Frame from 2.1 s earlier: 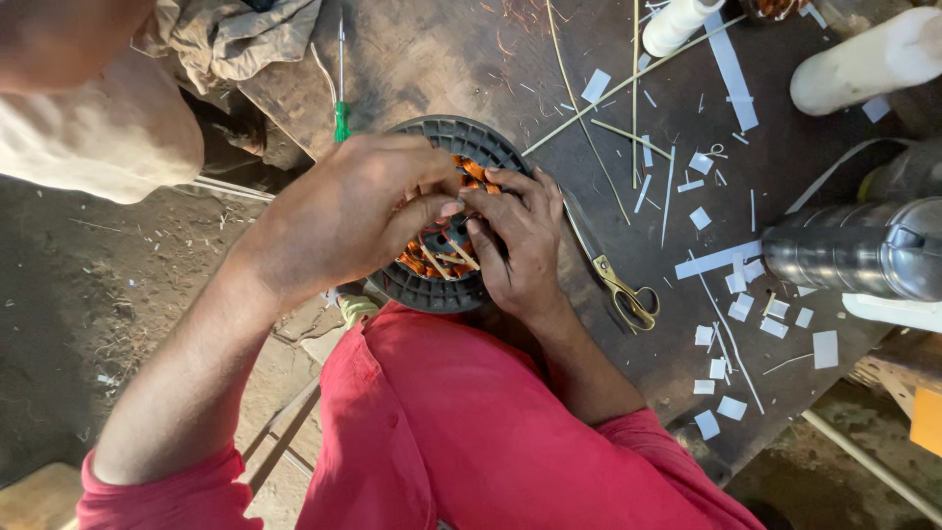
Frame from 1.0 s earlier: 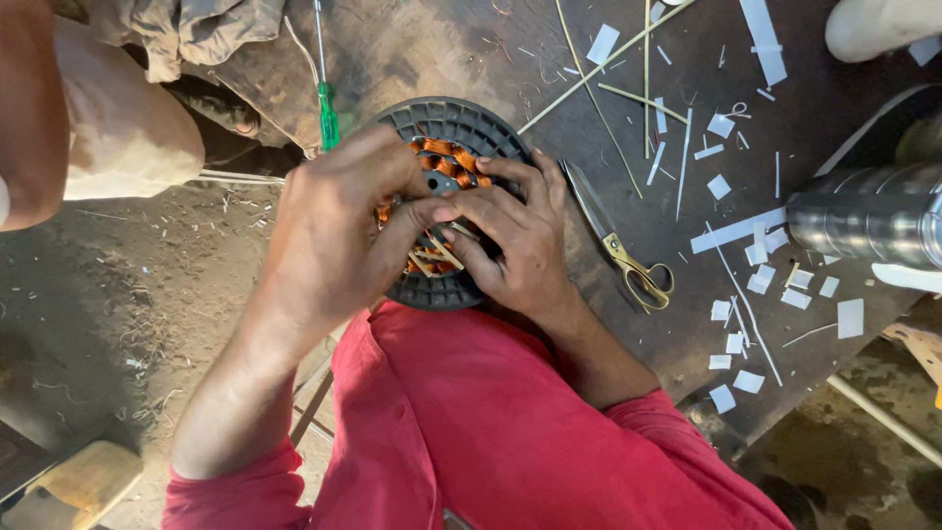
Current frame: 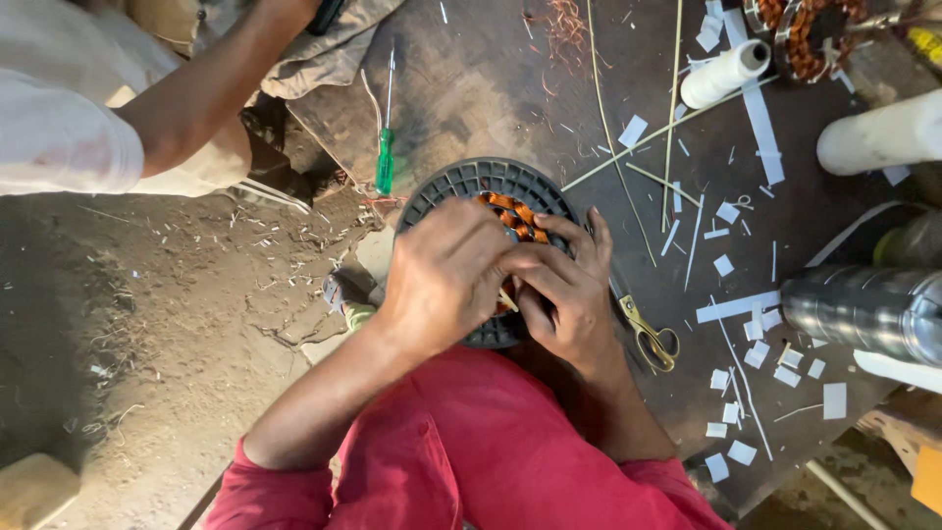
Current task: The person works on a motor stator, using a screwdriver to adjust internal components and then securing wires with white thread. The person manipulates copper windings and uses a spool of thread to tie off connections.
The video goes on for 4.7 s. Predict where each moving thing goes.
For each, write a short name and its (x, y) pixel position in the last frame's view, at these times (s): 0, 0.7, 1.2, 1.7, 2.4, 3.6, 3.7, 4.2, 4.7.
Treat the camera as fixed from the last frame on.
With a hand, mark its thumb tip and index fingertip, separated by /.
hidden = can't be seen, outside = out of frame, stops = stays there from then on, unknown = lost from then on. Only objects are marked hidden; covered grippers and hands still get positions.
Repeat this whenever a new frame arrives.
copper-wound motor stator: (500, 236) (495, 282) (492, 288) (506, 253) (506, 232) (509, 228) (509, 245) (515, 239) (514, 238)
left hand: (512, 250)/(504, 243) (500, 249)/(510, 259) (517, 252)/(520, 251) (520, 255)/(508, 245) (533, 255)/(500, 240) (548, 268)/(526, 265) (546, 255)/(528, 251) (527, 247)/(529, 210) (510, 228)/(514, 229)
right hand: (524, 281)/(513, 269) (506, 273)/(511, 259) (510, 285)/(514, 265) (522, 283)/(529, 277) (512, 288)/(521, 272) (527, 254)/(535, 237) (526, 246)/(536, 235) (531, 250)/(533, 228) (528, 251)/(530, 229)

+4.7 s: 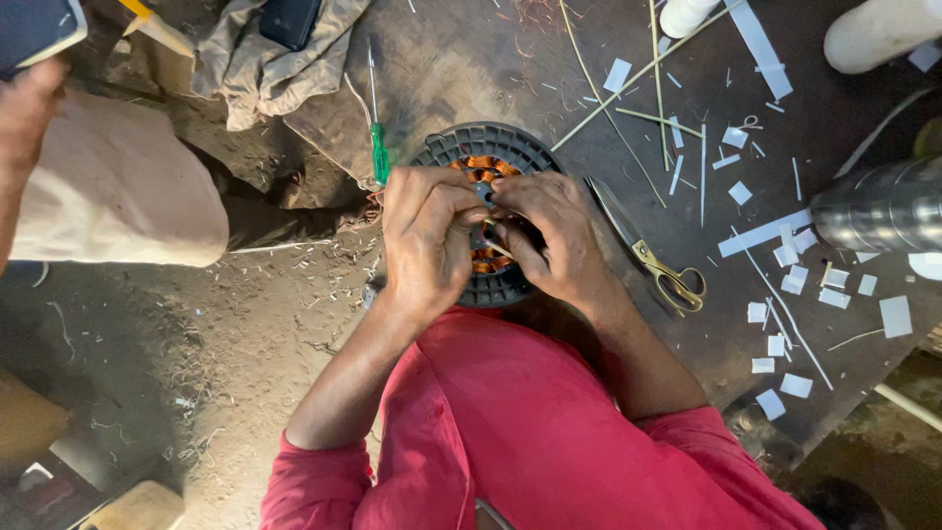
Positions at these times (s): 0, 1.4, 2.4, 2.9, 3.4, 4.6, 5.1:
copper-wound motor stator: (486, 215) (494, 214) (468, 221) (522, 231) hidden (498, 211) (504, 194)
left hand: (473, 205)/(474, 205) (470, 228)/(454, 211) (514, 225)/(510, 213) (517, 200)/(509, 184) (436, 191)/(417, 180) (510, 201)/(491, 198) (516, 169)/(484, 174)
right hand: (502, 226)/(498, 203) (487, 257)/(485, 227) (489, 208)/(493, 199) (458, 200)/(465, 187) (435, 239)/(446, 218) (497, 255)/(507, 204) (503, 261)/(534, 191)

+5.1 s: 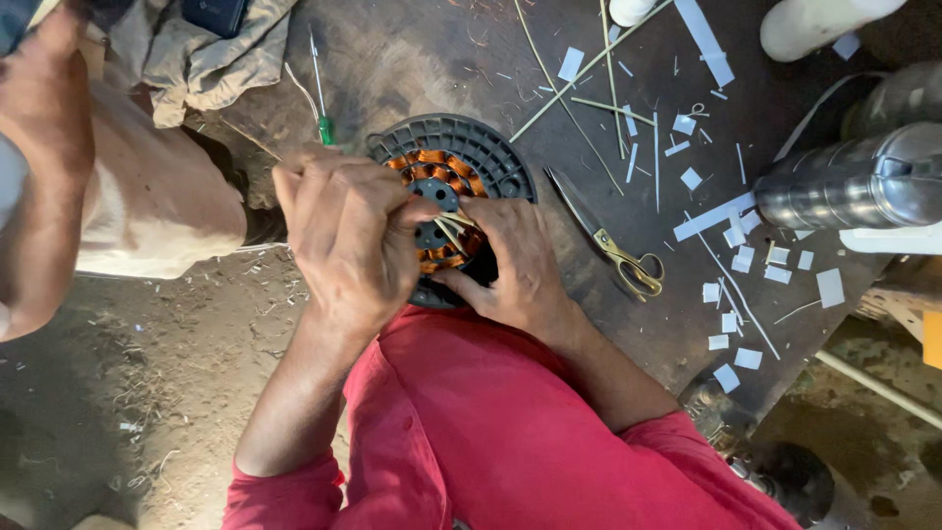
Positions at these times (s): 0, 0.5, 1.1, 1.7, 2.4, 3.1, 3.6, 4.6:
copper-wound motor stator: (434, 209) (420, 209) (428, 213) (453, 196) (427, 197) stops
white thread spool: (631, 7) (631, 7) (631, 7) (582, 39) (514, 293) (511, 300) (601, 272) (557, 313)
length of white thread: hidden hidden hidden hidden hidden (442, 321) (451, 353) (327, 309)
left hand: (434, 190)/(400, 196) (386, 205)/(364, 211) (475, 265)/(404, 186) (482, 249)/(429, 168) (482, 340)/(448, 269) (441, 345)/(430, 307) (373, 372)/(369, 378) (191, 380)/(183, 378)
right hand: (441, 278)/(465, 206) (441, 275)/(461, 215) (639, 11)/outside (575, 77)/(601, 13) (565, 307)/(509, 239) (540, 262)/(452, 286) (647, 314)/(547, 243) (603, 336)/(578, 278)

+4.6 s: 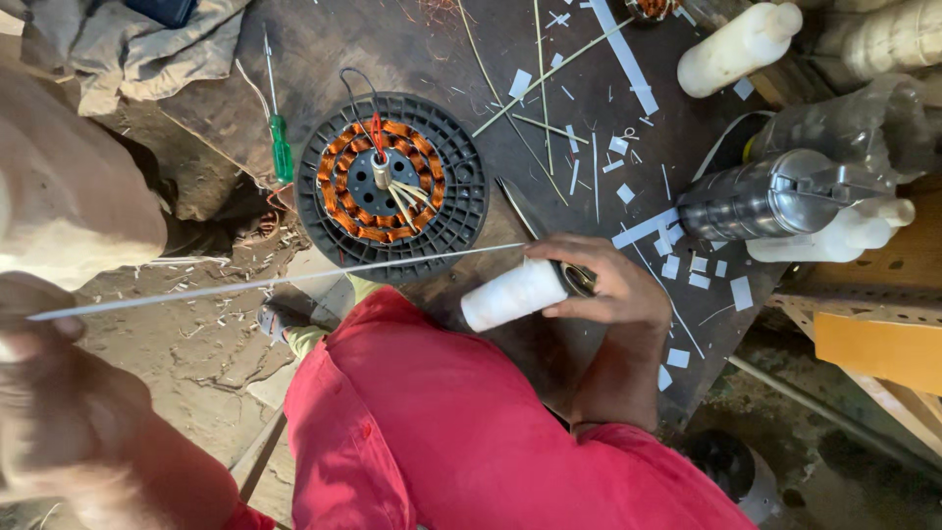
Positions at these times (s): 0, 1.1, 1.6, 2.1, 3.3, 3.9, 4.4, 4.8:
white thread spool: (515, 294) (603, 116) (605, 76) stops
brass-handled scissors: (533, 238) (533, 238) (533, 238) (540, 248) (600, 112) (578, 150) (577, 139) (577, 139)
length of white thread: (280, 280) (474, 230) (499, 202) (501, 199) (491, 224) (359, 317) (420, 309) (448, 219)
left hand: (119, 351)/(109, 351) (343, 324)/(339, 321) (385, 331)/(374, 327) (378, 346)/(357, 348) (404, 368)/(394, 373) (352, 364)/(341, 354) (405, 332)/(395, 317) (400, 287)/(318, 208)
right hand: (560, 314)/(534, 259) (610, 127)/(613, 101) (622, 174)/(638, 139) (560, 288)/(564, 273) (627, 103)/(588, 130) (565, 194)/(574, 167) (435, 310)/(430, 288) (448, 193)/(444, 183)

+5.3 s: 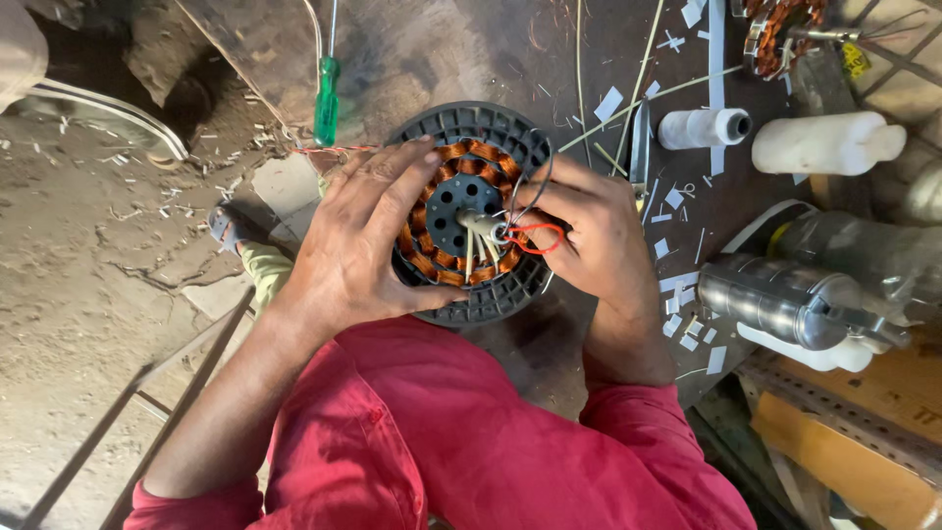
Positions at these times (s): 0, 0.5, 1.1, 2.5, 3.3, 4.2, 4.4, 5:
copper-wound motor stator: (462, 212) (468, 207) (478, 197) (480, 223) stops
length of white thread: (524, 174) (528, 167) (534, 158) (519, 297) (437, 308) (497, 291) (489, 284) (484, 285)
left hand: (456, 297)/(428, 156) (456, 292)/(447, 166) (468, 243)/(460, 229) (474, 289)/(469, 286) (480, 255)/(474, 247) (466, 293)/(494, 279) (473, 275)/(475, 266) (472, 260)/(467, 267)
right hand: (519, 218)/(518, 198) (503, 227)/(497, 208) (518, 225)/(508, 204) (502, 295)/(544, 273) (456, 387)/(430, 377) (517, 241)/(518, 238) (505, 293)/(539, 260) (641, 347)/(657, 350)

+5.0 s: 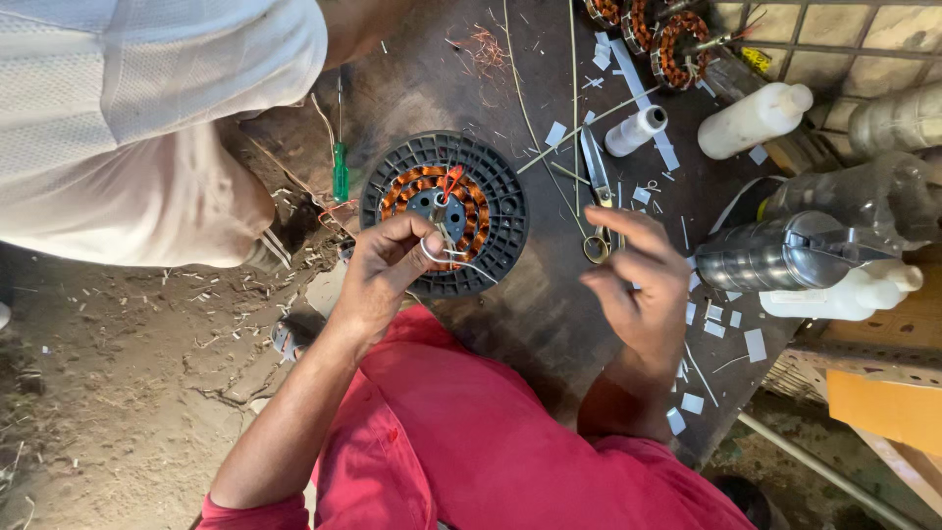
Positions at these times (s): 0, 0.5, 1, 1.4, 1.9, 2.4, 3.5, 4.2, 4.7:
copper-wound motor stator: (434, 216) (434, 216) (434, 216) (434, 216) (434, 216) (432, 217) (432, 219) (444, 224) (457, 218)
length of white thread: (453, 262) (449, 258) (450, 228) (447, 232) (441, 237) (444, 246) (441, 249) (464, 257) (473, 250)
left hand: (437, 242)/(437, 253) (446, 241)/(448, 245) (393, 232)/(389, 221) (383, 266)/(376, 258) (399, 268)/(396, 260) (424, 272)/(420, 258) (423, 271)/(420, 261) (420, 305)/(407, 305) (404, 297)/(397, 294)
right hand: (582, 269)/(602, 274) (464, 236)/(474, 230) (532, 205)/(538, 206) (542, 242)/(538, 251) (517, 260)/(518, 272) (457, 274)/(464, 267) (462, 271)/(469, 268) (548, 242)/(547, 260) (562, 229)/(558, 242)

